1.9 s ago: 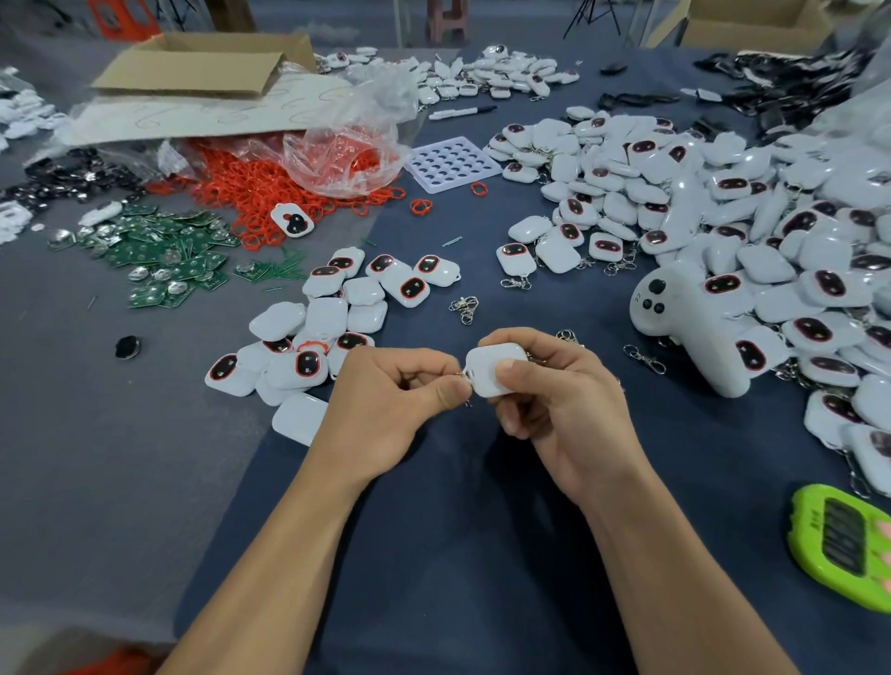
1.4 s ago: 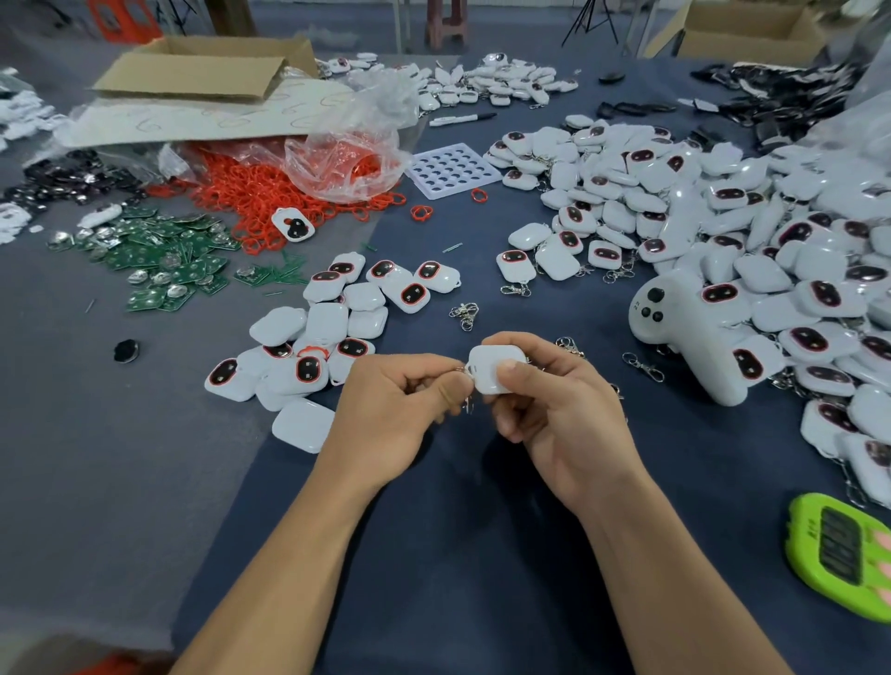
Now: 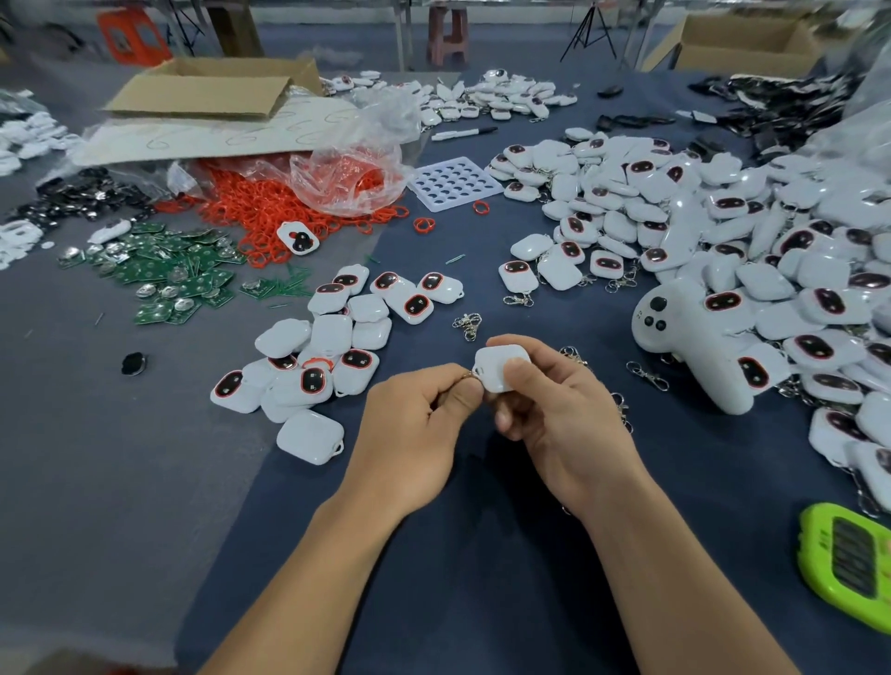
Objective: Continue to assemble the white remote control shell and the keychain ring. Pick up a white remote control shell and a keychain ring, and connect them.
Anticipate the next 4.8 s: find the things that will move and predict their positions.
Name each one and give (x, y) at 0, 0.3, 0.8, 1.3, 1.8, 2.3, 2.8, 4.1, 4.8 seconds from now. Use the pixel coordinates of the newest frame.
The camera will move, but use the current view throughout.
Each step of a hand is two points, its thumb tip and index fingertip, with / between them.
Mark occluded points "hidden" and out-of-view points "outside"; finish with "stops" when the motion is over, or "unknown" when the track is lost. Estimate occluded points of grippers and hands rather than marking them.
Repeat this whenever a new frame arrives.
metal keychain clasp: (476, 376) (469, 385) (475, 377) (463, 393) (470, 382) (460, 390) hidden hidden hidden
small pile of white remote shells: (306, 367) (306, 367) (306, 367) (306, 367) (306, 367) (306, 367) (306, 367) (330, 332) (337, 334)
left hand: (474, 380)/(470, 416) (460, 390)/(447, 427) (475, 380)/(483, 413) (462, 378)/(473, 397) (466, 391)/(470, 411) (448, 405)/(446, 435) (442, 384)/(452, 367) (383, 371)/(326, 316) (443, 306)/(462, 278)
right hand: (500, 364)/(483, 352) (499, 376)/(483, 354) (500, 365)/(482, 350) (491, 367)/(476, 349) (500, 366)/(483, 349) (493, 380)/(476, 362) (491, 377)/(479, 359) (475, 376)/(483, 327) (449, 362)/(465, 292)

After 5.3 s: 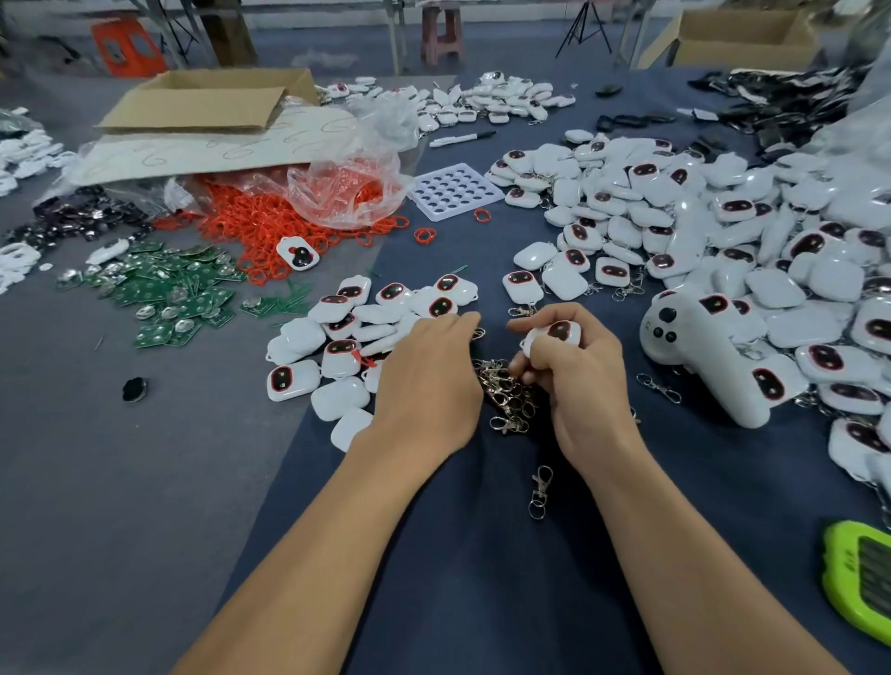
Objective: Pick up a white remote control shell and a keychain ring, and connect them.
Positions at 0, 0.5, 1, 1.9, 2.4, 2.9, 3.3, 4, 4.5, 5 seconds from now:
white remote shell: (553, 338) (554, 337) (497, 389) (541, 361) (540, 365) (549, 361) (546, 368) hidden hidden hidden
tangled metal keychain clasps: (477, 334) (465, 339) (450, 345) (486, 368) (487, 356) (494, 366) (493, 367) (425, 350) (466, 362) (503, 339)
left hand: (453, 360)/(476, 324) (461, 348)/(463, 364) (437, 347)/(447, 355) (477, 360)/(495, 331) (476, 348)/(485, 340) (485, 357)/(505, 320) (483, 358)/(498, 346) (402, 321)/(410, 324) (445, 333)/(452, 337) (509, 403)/(510, 393)
right hand: (532, 361)/(529, 335) (532, 353)/(532, 327) (504, 408)/(448, 373) (491, 364)/(484, 353) (492, 361)/(487, 356) (498, 356)/(489, 351) (497, 361)/(493, 351) (491, 402)/(440, 386) (489, 382)/(493, 378) (535, 390)/(516, 384)

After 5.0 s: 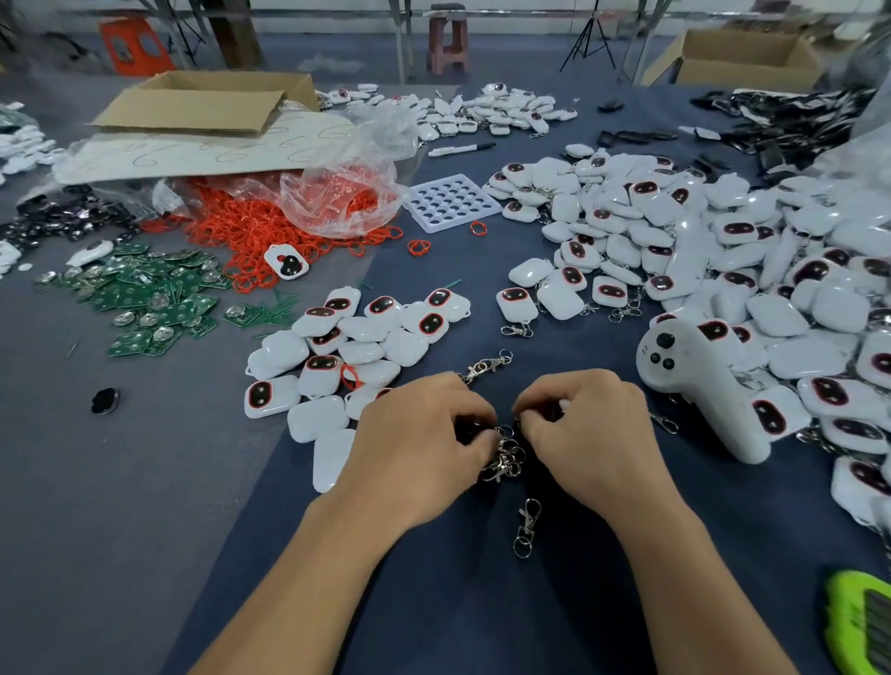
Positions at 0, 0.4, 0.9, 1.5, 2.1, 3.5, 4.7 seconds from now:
white remote shell: hidden (559, 396) (530, 418) (537, 407) (538, 403) hidden (529, 384)
metal keychain clasp: hidden (511, 435) (469, 434) (471, 398) (483, 392) (490, 392) (468, 402)
left hand: (497, 430)/(499, 417) (501, 427)/(505, 418) (476, 398)/(484, 378) (473, 376)/(477, 361) (482, 390)/(493, 372) (480, 403)/(492, 393) (452, 414)/(448, 422)
right hand: (525, 415)/(506, 409) (515, 383)/(502, 384) (490, 433)/(476, 435) (473, 392)/(479, 399) (492, 398)/(482, 404) (492, 403)/(481, 400) (507, 388)/(519, 366)

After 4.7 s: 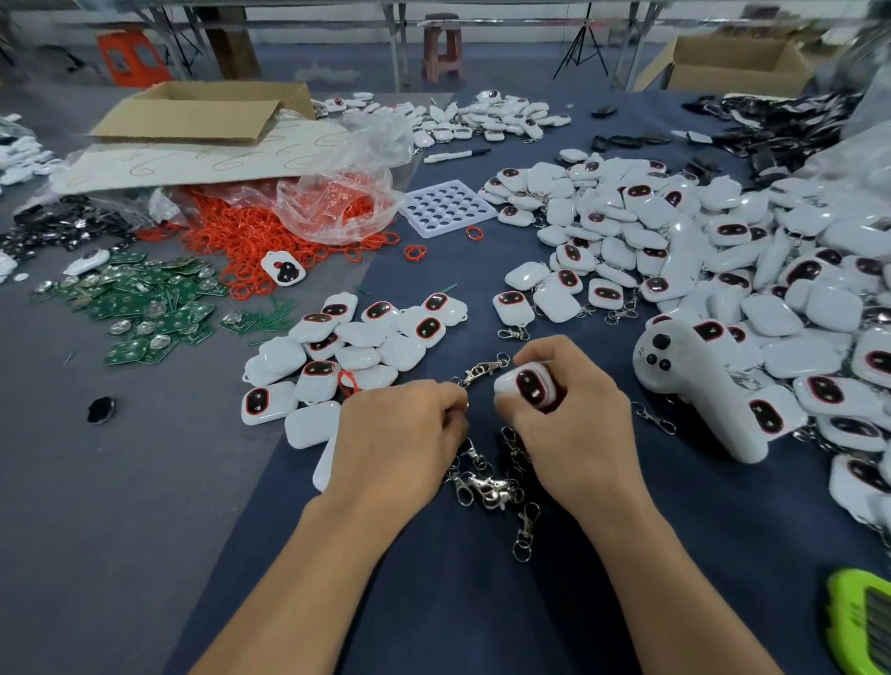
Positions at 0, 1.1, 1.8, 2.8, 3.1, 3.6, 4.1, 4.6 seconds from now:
white remote shell: (526, 387) (503, 399) (522, 391) (511, 381) stops
metal keychain clasp: (466, 406) hidden (498, 406) (490, 384) (486, 390) (490, 391) (482, 400) (481, 401)
left hand: (451, 419)/(446, 426) (472, 422)/(463, 431) (487, 402)/(493, 398) (492, 391)/(505, 388) (483, 392)/(478, 418) (494, 395)/(470, 424) (477, 404)/(472, 427) (476, 402)/(458, 435)
right hand: (505, 391)/(516, 370) (479, 400)/(478, 391) (515, 392)/(506, 378) (503, 375)/(494, 364) (498, 382)/(498, 363) (507, 372)/(500, 356) (500, 383)/(495, 365) (497, 380)/(490, 366)

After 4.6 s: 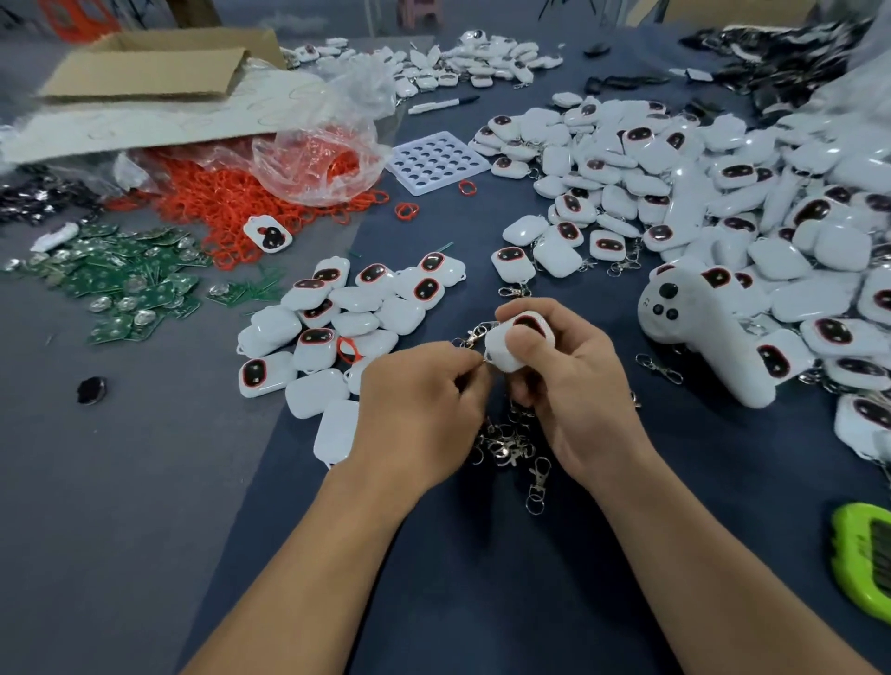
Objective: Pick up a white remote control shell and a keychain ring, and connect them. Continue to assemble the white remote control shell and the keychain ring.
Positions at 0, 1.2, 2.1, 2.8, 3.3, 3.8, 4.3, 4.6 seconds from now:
white remote shell: hidden (388, 346) (477, 337) (557, 331) (559, 342) (549, 337) (554, 355) (549, 360)
metal keychain clasp: hidden hidden hidden hidden (496, 327) (492, 340) (499, 369) (498, 367)
left hand: (481, 361)/(464, 396) (400, 354)/(393, 332) (467, 355)/(481, 310) (529, 403)/(519, 372) (467, 321)/(485, 316) (486, 350)/(490, 327) (500, 357)/(513, 330) (496, 359)/(509, 338)
right hand: (502, 338)/(495, 323) (610, 229)/(624, 201) (470, 353)/(473, 322) (548, 338)/(569, 316) (511, 337)/(505, 327) (496, 338)/(495, 332) (499, 361)/(497, 363) (499, 360)/(494, 353)

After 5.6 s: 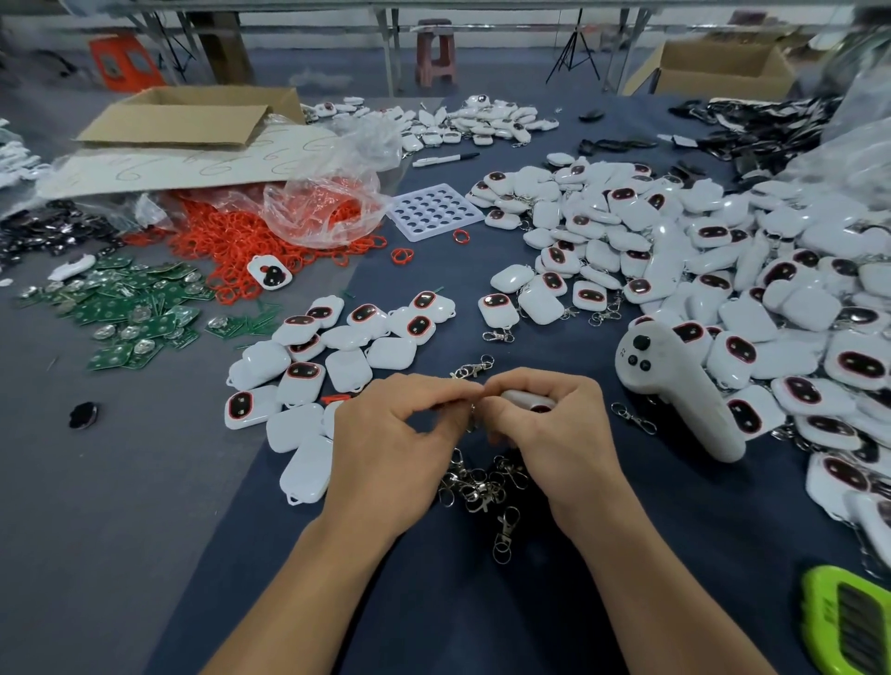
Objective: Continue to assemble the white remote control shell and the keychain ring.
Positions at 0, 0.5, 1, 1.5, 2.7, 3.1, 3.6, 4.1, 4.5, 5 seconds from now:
white remote shell: (526, 402) (529, 399) (527, 401) (513, 394) (499, 399) (496, 406) (507, 396) (508, 400) (513, 396) (504, 384)
metal keychain clasp: (472, 413) (476, 408) (478, 415) hidden hidden hidden (474, 401) (480, 410) (483, 408) (476, 390)
left hand: (469, 400)/(491, 368) (469, 413)/(484, 394) (470, 419)/(482, 408) (430, 398)/(421, 412) (461, 419)/(458, 433) (461, 421)/(450, 439) (476, 409)/(489, 395) (482, 413)/(481, 421) (486, 416)/(482, 424) (477, 395)/(469, 412)
right hand: (477, 409)/(469, 402) (477, 400)/(475, 399) (474, 405)/(473, 409) (495, 397)/(497, 373) (478, 392)/(487, 386) (476, 400)/(486, 395) (493, 398)/(494, 379) (498, 401)/(498, 386) (506, 391)/(499, 377) (495, 384)/(494, 365)

